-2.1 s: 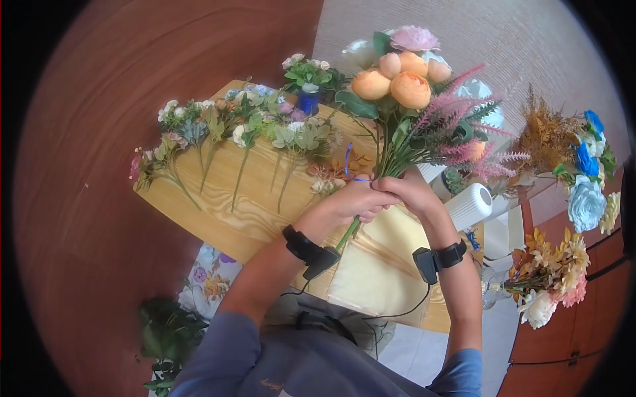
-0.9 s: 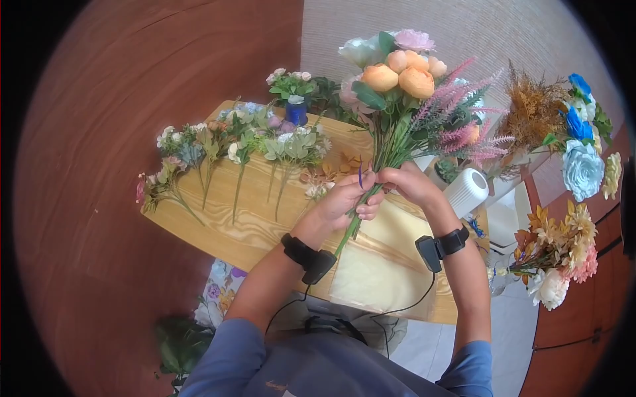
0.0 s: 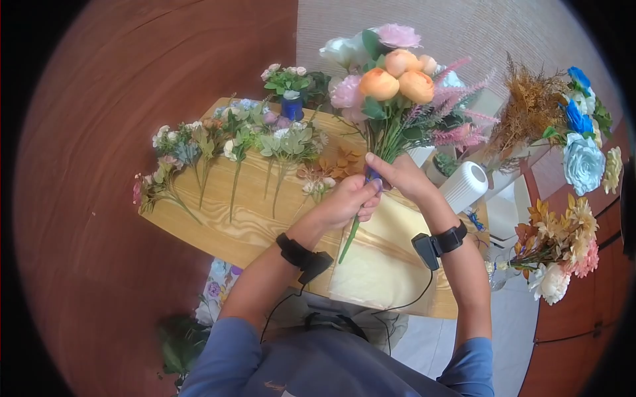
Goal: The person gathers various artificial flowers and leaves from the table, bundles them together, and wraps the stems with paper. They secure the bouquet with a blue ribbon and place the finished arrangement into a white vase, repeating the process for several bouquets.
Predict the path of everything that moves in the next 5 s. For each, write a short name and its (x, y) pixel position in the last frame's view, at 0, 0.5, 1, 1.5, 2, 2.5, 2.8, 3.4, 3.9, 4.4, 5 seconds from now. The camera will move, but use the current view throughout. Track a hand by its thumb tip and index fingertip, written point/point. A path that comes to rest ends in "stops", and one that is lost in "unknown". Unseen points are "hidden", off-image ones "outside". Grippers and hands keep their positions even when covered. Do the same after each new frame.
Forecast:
bouquet of peach, pink and blue flowers: (396, 107) (380, 102) (388, 105) (391, 102) (360, 102) (373, 99) (387, 100) (373, 98) (354, 98) (348, 102) (374, 96)
blue ribbon: (372, 176) (361, 177) (361, 182) (352, 173) (344, 164) (358, 159) (367, 166) (352, 171) (346, 164) (345, 171) (338, 146)
left hand: (379, 181)/(377, 195) (369, 176)/(368, 183) (368, 180)/(371, 183) (364, 178)/(368, 173) (354, 166)/(358, 181) (357, 172)/(367, 191) (365, 180)/(375, 198) (350, 175)/(357, 195) (338, 165)/(341, 181) (341, 170)/(343, 181) (359, 167)/(361, 171)
right hand: (366, 154)/(376, 176) (376, 167)/(382, 179) (380, 182)/(382, 183) (362, 176)/(367, 177) (381, 144)/(371, 154) (369, 154)/(349, 151) (362, 148)/(339, 171) (368, 175)/(375, 185) (386, 151)/(388, 170) (380, 148)/(384, 169) (298, 175)/(314, 182)

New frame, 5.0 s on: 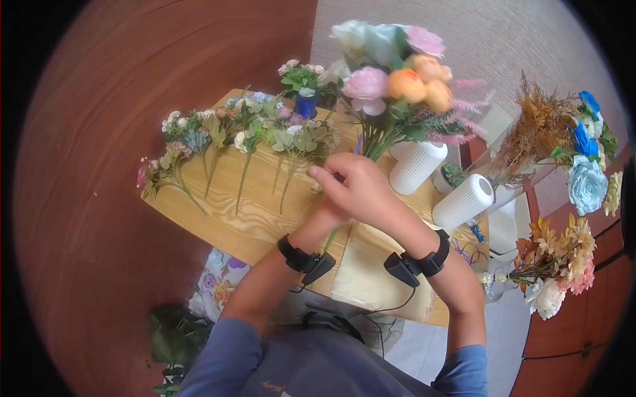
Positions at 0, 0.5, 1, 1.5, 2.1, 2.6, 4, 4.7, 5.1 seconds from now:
bouquet of peach, pink and blue flowers: (396, 101) (359, 90) (399, 99) (394, 104) (396, 105) (372, 108) (339, 112) (360, 158) (364, 161)
blue ribbon: (358, 147) (354, 153) (375, 175) (370, 178) (373, 177) (362, 172) (348, 184) (347, 207) (346, 210)
left hand: (374, 170)/(376, 174) (346, 161)/(354, 183) (370, 184)/(376, 209) (366, 187)/(372, 210) (369, 189)/(374, 210) (351, 170)/(354, 188) (343, 180)/(347, 189) (353, 205)/(355, 216) (355, 209)/(352, 214)
right hand: (318, 172)/(333, 181) (402, 129)/(389, 138) (357, 160)/(334, 161) (365, 159)/(341, 167) (364, 164)/(347, 173) (381, 176)/(388, 189) (371, 180)/(373, 193) (359, 191)/(357, 200) (345, 196)/(347, 205)

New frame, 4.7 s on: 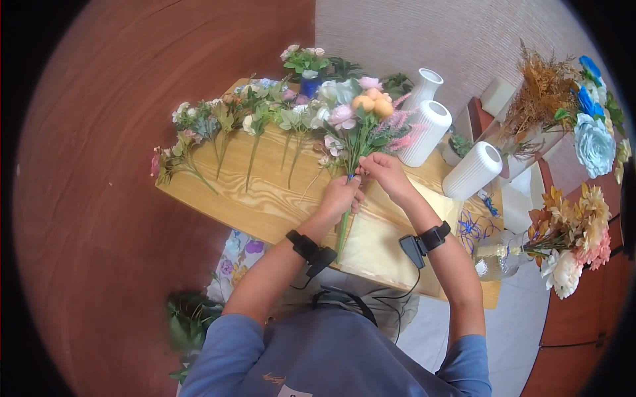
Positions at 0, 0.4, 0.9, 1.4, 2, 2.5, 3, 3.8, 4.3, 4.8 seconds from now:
left hand: (358, 175)/(361, 186) (360, 179)/(359, 185) (358, 179)/(360, 192) (357, 178)/(359, 192) (348, 175)/(353, 178) (344, 173)/(347, 171) (342, 167)/(343, 166) (348, 166)/(352, 141) (341, 174)/(342, 165) (342, 172)/(340, 167)
right hand: (362, 158)/(361, 168) (348, 164)/(351, 174) (365, 158)/(377, 164) (364, 190)/(368, 192) (364, 180)/(367, 178) (356, 169)/(360, 169) (354, 167)/(358, 167) (353, 167)/(357, 167) (351, 167)/(354, 167) (349, 168)/(351, 167)

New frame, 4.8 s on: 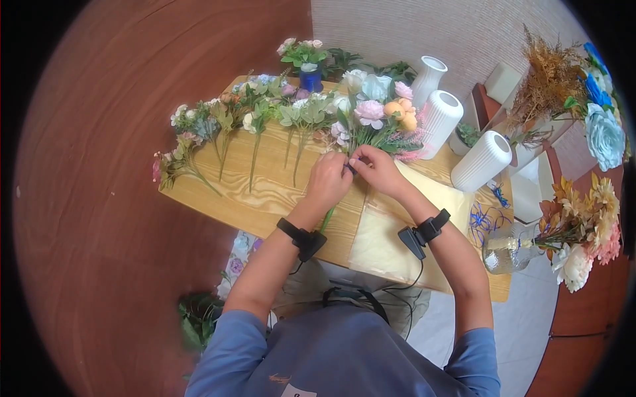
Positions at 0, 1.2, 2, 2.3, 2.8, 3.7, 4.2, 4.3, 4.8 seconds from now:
bouquet of peach, pink and blue flowers: (374, 125) (376, 125) (373, 127) (373, 126) (374, 125) (371, 131) (370, 128) (370, 127) (362, 111)
left hand: (347, 168)/(344, 163) (349, 169)/(349, 166) (347, 167)/(342, 169) (346, 166)/(344, 168) (348, 165)/(348, 166) (341, 171)/(333, 175) (342, 176)/(338, 178) (343, 177)/(341, 176) (339, 166)/(341, 165)
right hand: (353, 163)/(356, 162) (355, 158)/(358, 154) (354, 179)/(358, 171) (355, 174)/(359, 174) (367, 162)/(362, 166) (367, 167)/(370, 171) (357, 165)/(368, 175) (356, 163)/(368, 174) (352, 151)/(362, 164)

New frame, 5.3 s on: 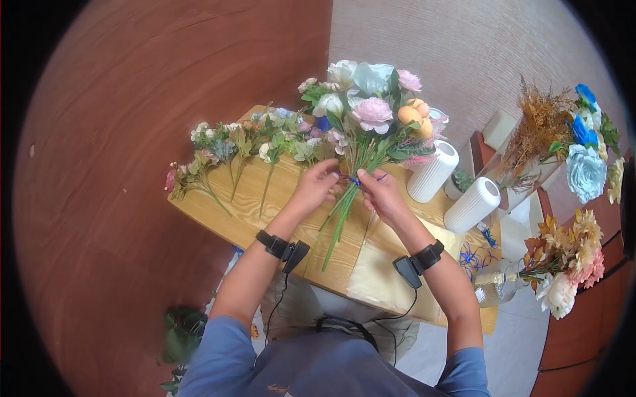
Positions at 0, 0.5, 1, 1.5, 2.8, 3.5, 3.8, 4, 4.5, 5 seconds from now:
bouquet of peach, pink and blue flowers: (373, 124) (373, 121) (390, 117) (384, 121) (366, 118) (368, 116) (372, 118) (370, 120) (367, 115) (371, 121)
blue ribbon: (355, 181) (354, 179) (361, 183) (359, 186) (355, 184) (363, 189) (364, 190) (360, 188) stops
left hand: (339, 175)/(344, 171) (357, 190)/(359, 186) (362, 192)/(366, 190) (363, 191)/(364, 195) (345, 176)/(353, 194) stops
right hand: (362, 171)/(366, 182) (357, 168)/(366, 181) (361, 169)/(365, 182) (357, 173)/(363, 186) (365, 181)/(369, 192) (378, 166)/(376, 175) (370, 169)/(370, 180) (364, 175)/(366, 186) (364, 187)/(372, 198) (369, 189)/(378, 200)

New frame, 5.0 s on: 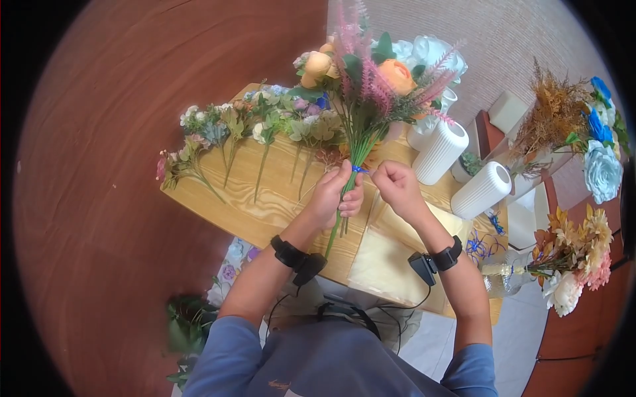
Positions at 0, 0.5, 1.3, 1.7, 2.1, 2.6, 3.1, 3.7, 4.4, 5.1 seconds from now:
bouquet of peach, pink and blue flowers: (374, 97) hidden hidden (373, 99) (363, 92) (366, 98) (376, 103) (393, 124) (387, 109) (419, 112)
blue ribbon: (359, 170) (359, 169) (368, 177) (372, 171) (367, 161) (368, 168) (378, 173) (389, 190) (379, 179) (393, 184)
cream wrapping paper sheet: (409, 228) (409, 228) (409, 228) (409, 228) (409, 228) (428, 232) (429, 223) (380, 240) (395, 244) (426, 237)
right hand: (372, 174)/(382, 186) (385, 161)/(384, 172) (394, 155)/(401, 170) (432, 150)/(425, 161) (457, 215)/(463, 210) (461, 223)/(464, 221) (466, 201)/(464, 201) (431, 181)/(400, 196) (386, 207)/(378, 195) (416, 183)/(391, 176)

